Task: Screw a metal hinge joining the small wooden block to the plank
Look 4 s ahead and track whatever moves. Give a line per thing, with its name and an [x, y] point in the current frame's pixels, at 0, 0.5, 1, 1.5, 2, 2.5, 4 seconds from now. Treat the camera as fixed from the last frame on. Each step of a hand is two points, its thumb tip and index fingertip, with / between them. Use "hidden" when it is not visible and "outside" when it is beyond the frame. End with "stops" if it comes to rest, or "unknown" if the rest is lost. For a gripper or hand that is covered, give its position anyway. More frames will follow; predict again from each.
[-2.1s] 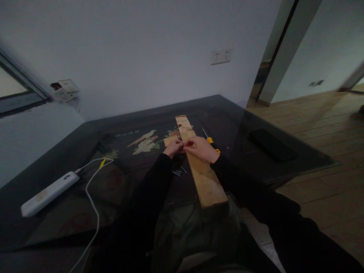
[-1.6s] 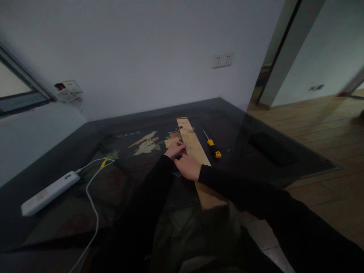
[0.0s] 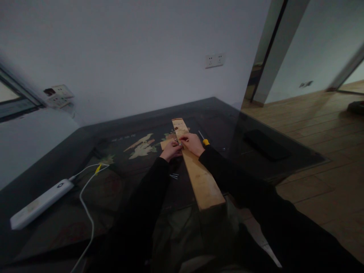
yellow and black screwdriver: [206, 143] [206, 143] [206, 143] [206, 143] [205, 144] [210, 128] [205, 133]
right hand: [182, 140]/[179, 140] [179, 141]/[179, 141] [179, 142]/[179, 141] [196, 138]/[195, 134] [204, 147]/[205, 137] [215, 126]/[218, 125] [211, 128]/[216, 125]

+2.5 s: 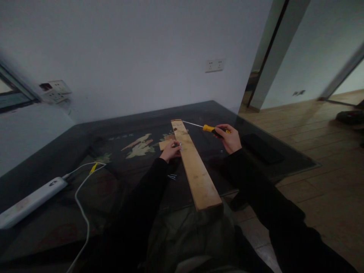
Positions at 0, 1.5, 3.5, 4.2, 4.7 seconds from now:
yellow and black screwdriver: [210, 130] [206, 134] [179, 122] stops
right hand: [214, 128]/[217, 127] [211, 129]/[216, 127] [171, 116]/[174, 111] [173, 116]/[175, 113] [174, 112]/[176, 108]

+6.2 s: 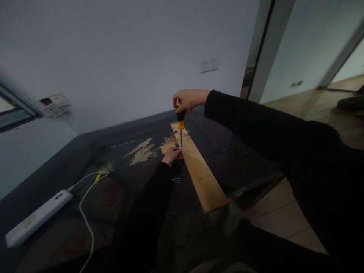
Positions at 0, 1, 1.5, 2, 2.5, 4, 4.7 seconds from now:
right hand: [175, 115]/[175, 109] [171, 112]/[177, 108] [171, 110]/[177, 105] [169, 110]/[176, 106] [172, 112]/[175, 109] [176, 117]/[176, 111] [176, 118]/[175, 115]

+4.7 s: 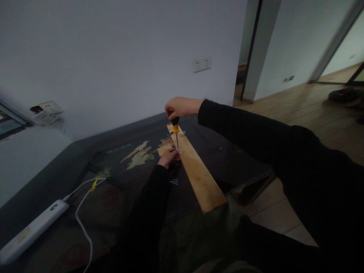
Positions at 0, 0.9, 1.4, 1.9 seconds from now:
right hand: [170, 120]/[169, 117] [166, 121]/[166, 116] [165, 118]/[169, 111] [164, 115]/[171, 112]

